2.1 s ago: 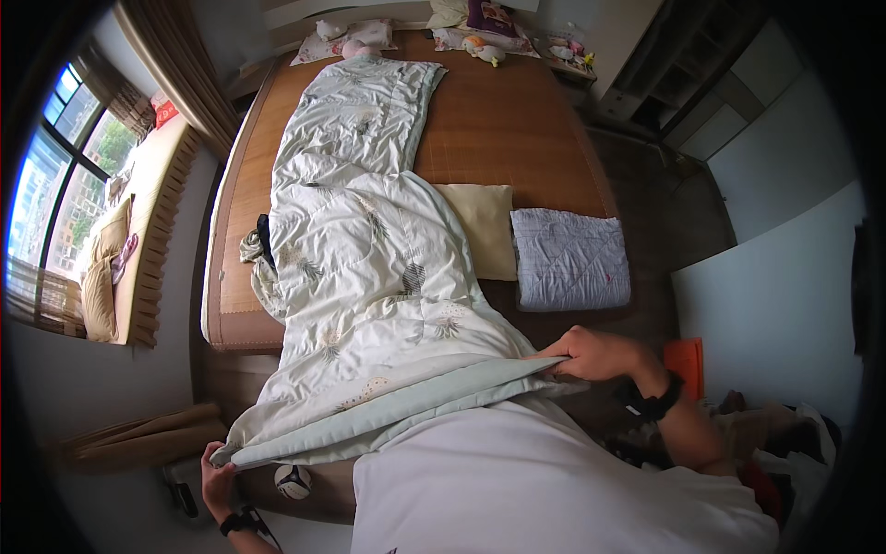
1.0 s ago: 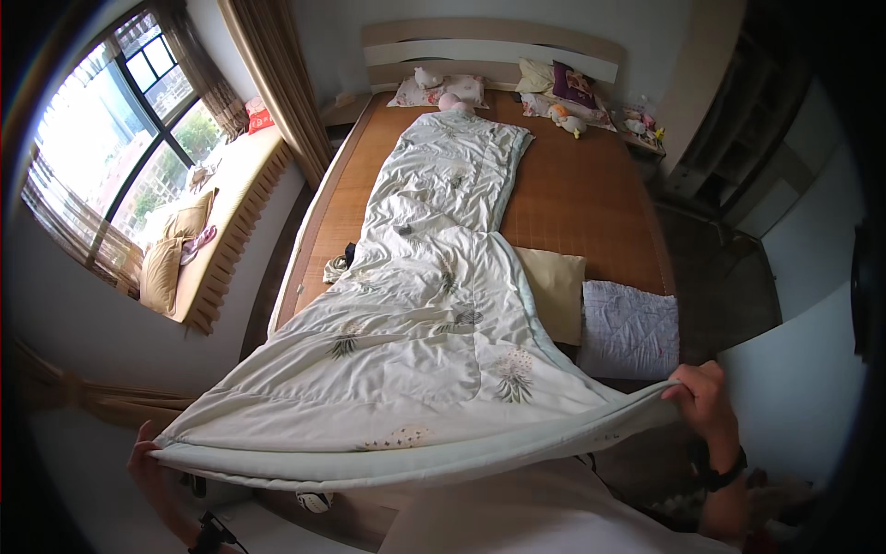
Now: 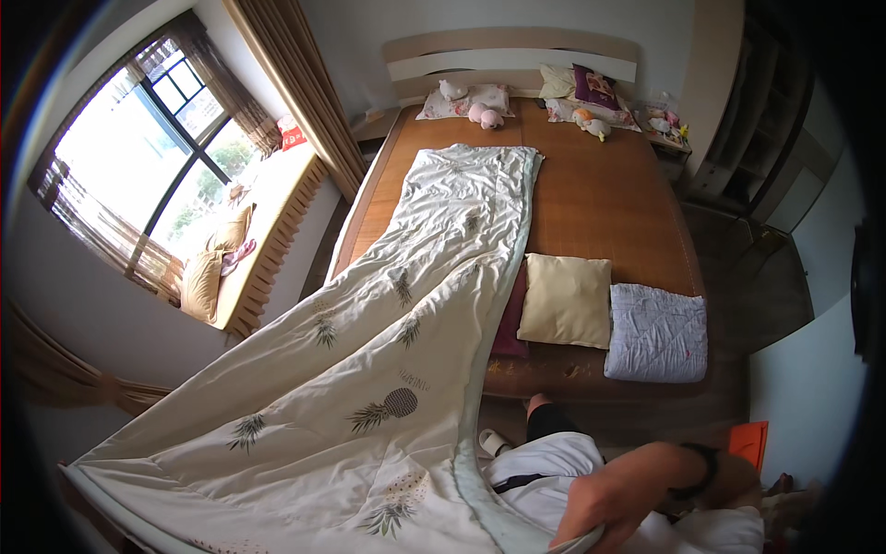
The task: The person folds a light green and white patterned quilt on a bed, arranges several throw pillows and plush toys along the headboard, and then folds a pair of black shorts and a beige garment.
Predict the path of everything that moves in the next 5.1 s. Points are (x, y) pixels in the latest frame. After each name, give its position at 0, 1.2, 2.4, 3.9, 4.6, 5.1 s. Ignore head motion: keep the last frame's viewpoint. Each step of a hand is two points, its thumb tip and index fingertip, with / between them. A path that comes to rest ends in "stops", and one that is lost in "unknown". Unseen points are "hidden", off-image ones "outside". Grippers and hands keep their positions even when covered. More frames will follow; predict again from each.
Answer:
white and light green pineapple-print quilt: (374, 367) (459, 140) (479, 213) (484, 206) (531, 194) (519, 194)
right hand: outside (538, 109)/(542, 117) (561, 215)/(569, 220) (511, 254)/(516, 261) (585, 238)/(593, 238) (579, 237)/(585, 238)

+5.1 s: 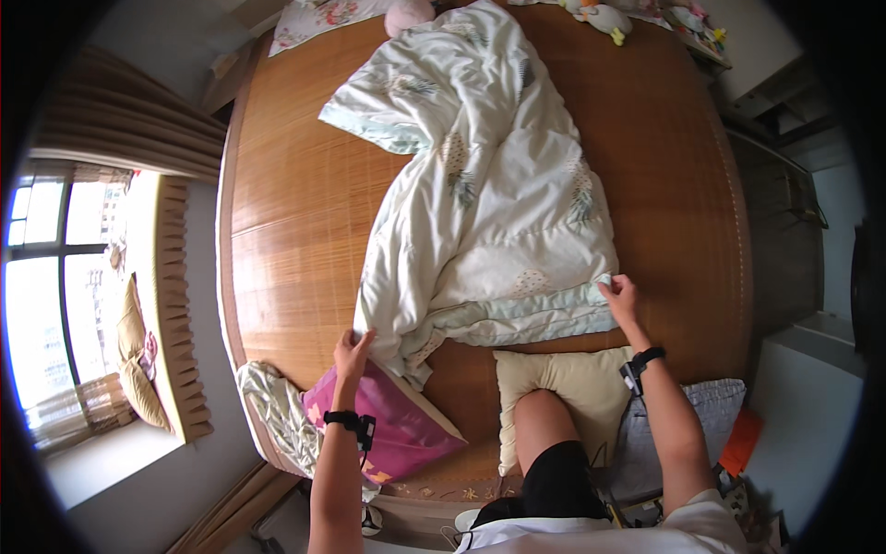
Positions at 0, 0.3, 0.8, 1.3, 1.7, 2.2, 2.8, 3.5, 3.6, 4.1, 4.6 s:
white and light green pineapple-print quilt: (478, 201) (462, 200) (472, 212) (471, 217) (470, 218) (476, 216) (479, 214) (477, 215) (486, 213) (481, 211) outside
left hand: (372, 332)/(363, 338) (363, 329)/(350, 337) (402, 357)/(378, 353) (406, 363)/(403, 366) (366, 347)/(375, 351) (424, 387)/(417, 394) (418, 391)/(407, 396) (395, 387)/(382, 386) (402, 385)/(390, 381) (345, 376)/(348, 373) (49, 422)/(64, 430)
right hand: (599, 284)/(609, 283) (629, 242)/(627, 241) (658, 237)/(652, 237) (647, 255)/(643, 252) (660, 235)/(656, 237) (644, 281)/(642, 286) (664, 269)/(663, 270) (627, 296)/(627, 296) (631, 299)/(632, 294) (672, 245)/(668, 247) unknown

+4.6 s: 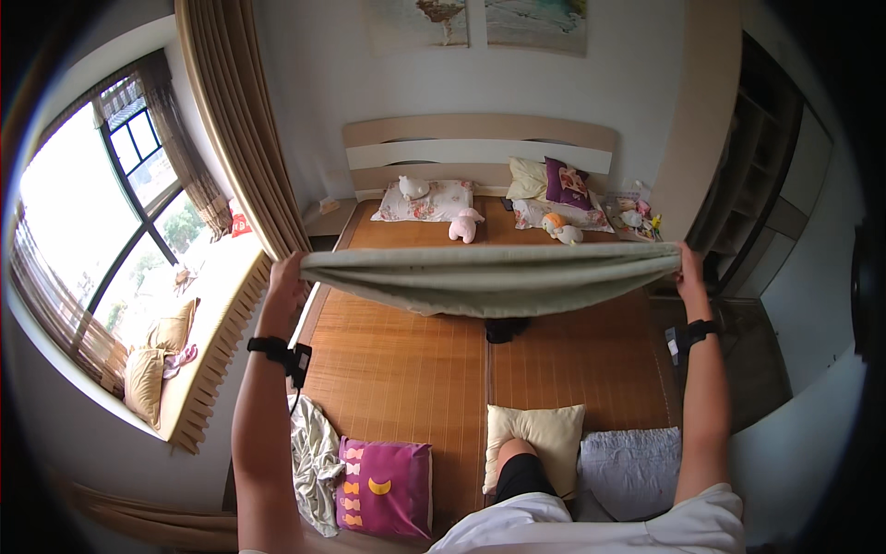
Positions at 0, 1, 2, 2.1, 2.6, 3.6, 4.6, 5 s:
white and light green pineapple-print quilt: (491, 277) (501, 437) (531, 186) (535, 250) (496, 444) (494, 400) (493, 426) (493, 409)
left hand: (300, 250)/(305, 262) (300, 446)/(308, 455) (236, 206)/(237, 175) (250, 291)/(245, 267) (337, 504)/(337, 497) (304, 453)/(296, 445) (334, 427)/(338, 431) (380, 361)/(382, 368)
right hand: (679, 239)/(678, 251) (676, 437)/(672, 440) (751, 206)/(744, 208) (749, 279)/(746, 277) (646, 488)/(642, 488) (699, 381)/(697, 379) (664, 381)/(659, 384) (591, 334)/(594, 336)

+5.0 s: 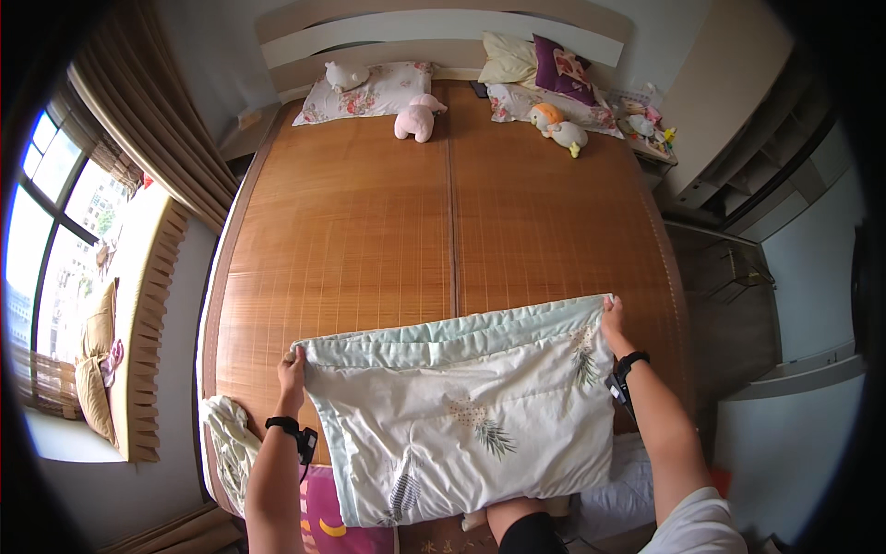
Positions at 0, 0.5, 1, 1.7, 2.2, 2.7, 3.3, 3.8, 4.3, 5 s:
white and light green pineapple-print quilt: (464, 415) (465, 411) (467, 418) (503, 205) (601, 457) (632, 417) (448, 321) (448, 327) (443, 309) (443, 373)
left hand: (298, 347)/(304, 355) (320, 353)/(323, 362) (318, 355)/(332, 364) (287, 485)/(259, 446) (228, 499)/(207, 486) (381, 546)/(374, 515) (396, 448)/(403, 446) (405, 446)/(398, 446) (291, 485)/(267, 468) (313, 349)/(317, 356)
right hand: (607, 295)/(609, 296) (586, 312)/(577, 319) (572, 318)/(561, 327) (720, 85)/(694, 82) (846, 252)/(824, 242) (742, 44)/(736, 59) (519, 397)/(528, 372) (536, 391)/(564, 387) (666, 325)/(669, 300) (534, 280)/(526, 295)

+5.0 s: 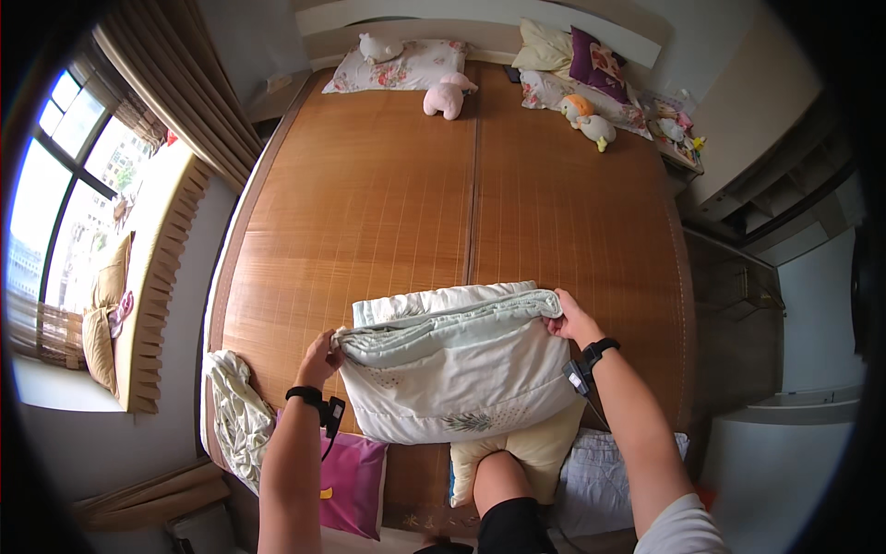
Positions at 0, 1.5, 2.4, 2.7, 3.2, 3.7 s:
white and light green pineapple-print quilt: (454, 367) (447, 352) (471, 511) outside (511, 517) (509, 470)
left hand: (331, 328)/(334, 336) (377, 356)/(375, 357) (349, 474)/(368, 446) (384, 532)/(411, 507) (415, 480)/(423, 461) (430, 454)/(421, 443)
right hand: (553, 289)/(543, 303) (514, 319)/(526, 327) outside/(618, 538) outside (618, 539)/(638, 530) (554, 490)/(581, 482)

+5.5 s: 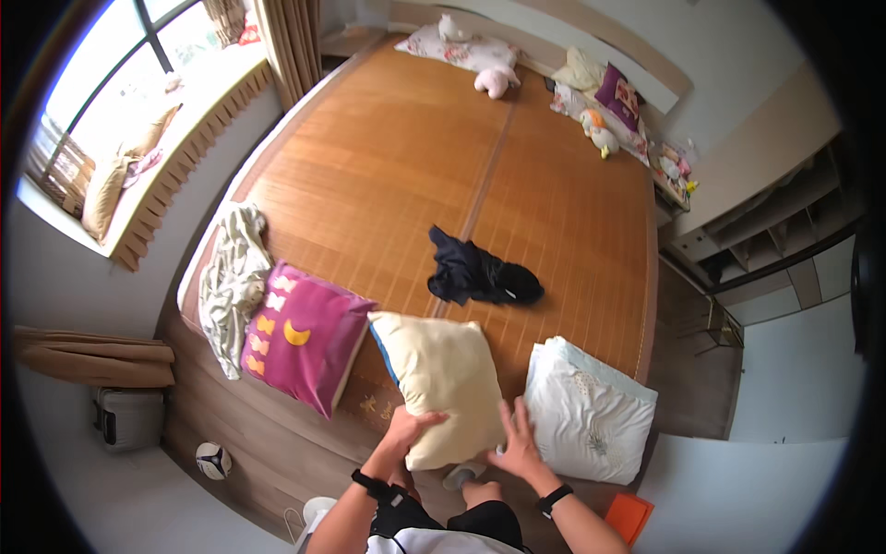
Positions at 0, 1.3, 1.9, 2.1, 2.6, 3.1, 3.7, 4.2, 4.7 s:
blue cartoon throw pillow with cream back: (440, 388) (457, 393) (465, 448) (456, 463) (420, 451) (329, 386) (169, 283) (207, 256) (231, 266)
purple throw pillow with cats and moon: (305, 337) (305, 337) (320, 341) (317, 338) (280, 356) (130, 335) (57, 311) (68, 230) (154, 106)
left hand: (444, 414)/(442, 403) (281, 413)/(283, 420) (295, 360)/(292, 376) (296, 367)/(300, 377) (257, 365)/(262, 358) (126, 360)/(126, 345) (58, 340)/(60, 329) (64, 252)/(66, 244) (126, 120)/(139, 115)
right hand: (500, 451)/(518, 406) (491, 405)/(511, 404) (478, 477)/(494, 494) (468, 497)/(484, 515) (437, 467)/(457, 481) (342, 418)/(364, 435) (173, 280)/(181, 277) (211, 252)/(218, 256) (237, 260)/(247, 264)

